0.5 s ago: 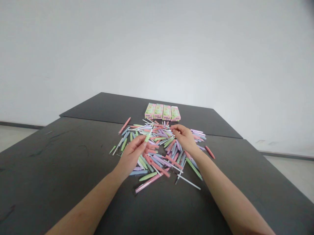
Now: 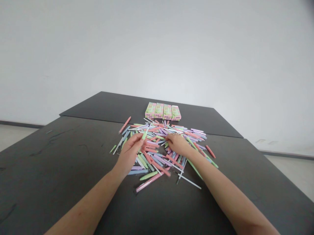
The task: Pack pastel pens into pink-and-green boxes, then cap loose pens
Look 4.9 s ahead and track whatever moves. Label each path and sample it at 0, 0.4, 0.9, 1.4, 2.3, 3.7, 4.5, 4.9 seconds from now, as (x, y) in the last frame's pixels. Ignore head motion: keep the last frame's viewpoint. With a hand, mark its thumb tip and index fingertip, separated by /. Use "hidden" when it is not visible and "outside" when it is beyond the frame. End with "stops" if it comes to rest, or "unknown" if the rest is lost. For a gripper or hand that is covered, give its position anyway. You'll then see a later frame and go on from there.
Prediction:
green pen barrel with white refill: (145, 136) (145, 135) (146, 136) (146, 136) (146, 137) (139, 138) (131, 133) (129, 132)
left hand: (145, 140)/(147, 139) (144, 140)/(147, 141) (145, 140)/(147, 144) (146, 141)/(147, 144) (146, 141)/(148, 144) (142, 137)/(144, 134) (135, 132)/(135, 129) (132, 131)/(133, 128)

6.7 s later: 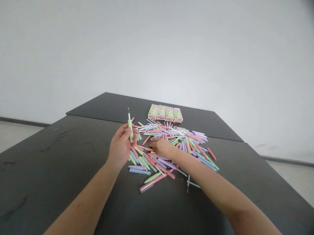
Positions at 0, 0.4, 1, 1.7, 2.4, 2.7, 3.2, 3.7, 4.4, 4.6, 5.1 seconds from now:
green pen barrel with white refill: (130, 130) (130, 129) (130, 129) (129, 129) (129, 129) (123, 127) (115, 124) (112, 124) (111, 124) (111, 124) (114, 124)
left hand: (133, 129)/(134, 126) (133, 129)/(133, 126) (134, 129)/(133, 125) (132, 129)/(132, 126) (132, 129)/(132, 126) (127, 126)/(127, 124) (119, 123)/(118, 122) (116, 123)/(115, 122) (114, 123)/(113, 121) (114, 123)/(113, 121) (117, 124)/(116, 121)
right hand: (150, 150)/(151, 151) (150, 149)/(147, 147) (149, 158)/(143, 151) (155, 153)/(148, 147) (143, 171)/(134, 168) (146, 161)/(138, 159) (128, 155)/(123, 149) (142, 146)/(136, 142) (127, 157)/(118, 153) (124, 163)/(117, 158) (131, 158)/(130, 160)

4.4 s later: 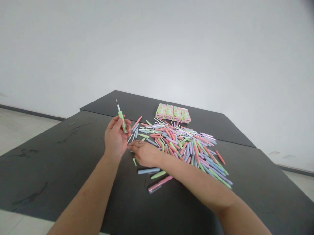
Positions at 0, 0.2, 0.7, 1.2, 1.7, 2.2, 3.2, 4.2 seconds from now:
green pen barrel with white refill: (122, 120) (122, 120) (125, 121) (125, 121) (126, 121) (139, 126) (164, 138) (164, 139)
small pen spring: hidden hidden hidden hidden hidden (156, 129) (176, 125) (175, 126)
left hand: (125, 120)/(124, 118) (125, 120)/(124, 118) (128, 120)/(127, 118) (129, 120)/(128, 119) (130, 121)/(129, 119) (143, 126)/(143, 122) (163, 142)/(167, 138) (162, 143)/(167, 139)
right hand: (135, 154)/(126, 149) (132, 159)/(125, 153) (138, 154)/(137, 156) (146, 152)/(142, 151) (150, 151)/(146, 150) (159, 133)/(157, 131) (179, 124)/(180, 122) (179, 126)/(180, 119)

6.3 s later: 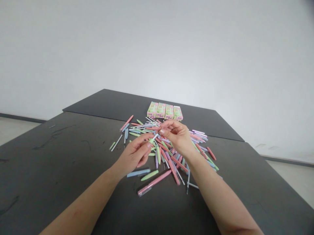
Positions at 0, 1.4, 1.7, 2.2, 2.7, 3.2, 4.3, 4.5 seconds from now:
green pen barrel with white refill: (152, 140) (139, 138) (139, 137) (145, 137) (149, 142) (151, 144) (148, 145) (148, 144)
green tapered pen front section: (159, 155) (159, 155) (161, 157) (168, 136) (175, 128) (172, 130) (164, 138) (163, 138)
left hand: (150, 144)/(156, 137) (142, 134)/(146, 133) (141, 133)/(146, 130) (146, 139)/(152, 135) (148, 146)/(155, 139) (150, 147)/(157, 141) stops
right hand: (160, 132)/(161, 128) (158, 138)/(161, 142) (157, 151)/(160, 151) (164, 131)/(161, 134) (169, 131)/(169, 128) (167, 135)/(165, 132) (158, 144)/(158, 141) (157, 143)/(158, 144)

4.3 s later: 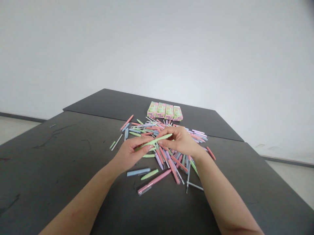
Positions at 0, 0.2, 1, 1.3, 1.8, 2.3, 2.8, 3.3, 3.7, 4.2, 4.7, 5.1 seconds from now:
green pen barrel with white refill: (148, 144) (148, 143) (149, 142) (149, 142) (149, 140) (148, 140) (147, 135) (147, 133) (147, 133) (147, 132) (146, 133) (139, 127)
green tapered pen front section: (164, 137) (163, 137) (158, 139) (160, 139) (159, 139) (155, 138) (157, 135) (159, 132) (158, 132) (160, 131) (157, 133) (150, 121)
left hand: (152, 147)/(156, 140) (151, 147)/(156, 141) (146, 145)/(153, 139) (146, 145)/(152, 138) (145, 143)/(151, 138) (147, 144)/(149, 133) (138, 133)/(140, 135) (136, 132)/(138, 132) (135, 133)/(138, 132) (137, 131)/(140, 128) (136, 134)/(139, 131) (135, 132)/(136, 130)
right hand: (158, 143)/(157, 140) (156, 142)/(157, 143) (160, 136)/(165, 147) (159, 142)/(158, 137) (158, 143)/(156, 140) (158, 137)/(162, 145) (160, 134)/(165, 142) (161, 136)/(158, 134) (162, 134)/(160, 133) (162, 133)/(160, 130) (160, 134)/(159, 134) (152, 119)/(152, 119)

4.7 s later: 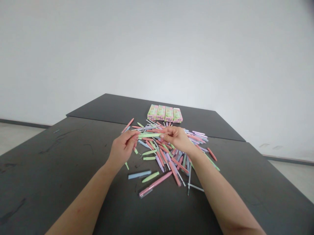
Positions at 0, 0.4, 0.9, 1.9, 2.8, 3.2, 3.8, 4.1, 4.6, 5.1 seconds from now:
green pen barrel with white refill: (144, 136) (139, 130) (118, 125) (121, 130) stops
green tapered pen front section: (156, 135) (150, 124) (124, 118) (126, 124) stops
green pen barrel: hidden hidden hidden hidden (149, 146) (149, 146) (149, 150) (152, 135) (152, 140) (147, 145)
left hand: (136, 137)/(140, 134) (135, 135)/(136, 133) (117, 131)/(116, 131) (118, 136)/(121, 132) (118, 137)/(124, 133) (135, 140)/(141, 139) (136, 142)/(143, 141) (142, 141)/(147, 137) (147, 142)/(149, 139) (144, 146)/(145, 143)
right hand: (159, 136)/(159, 136) (151, 122)/(152, 122) (140, 124)/(139, 122) (143, 140)/(139, 141) (148, 131)/(145, 131) (155, 142)/(154, 144) (151, 146)/(155, 147) (157, 139)/(158, 146) (165, 137)/(161, 135) (167, 149)/(168, 150)

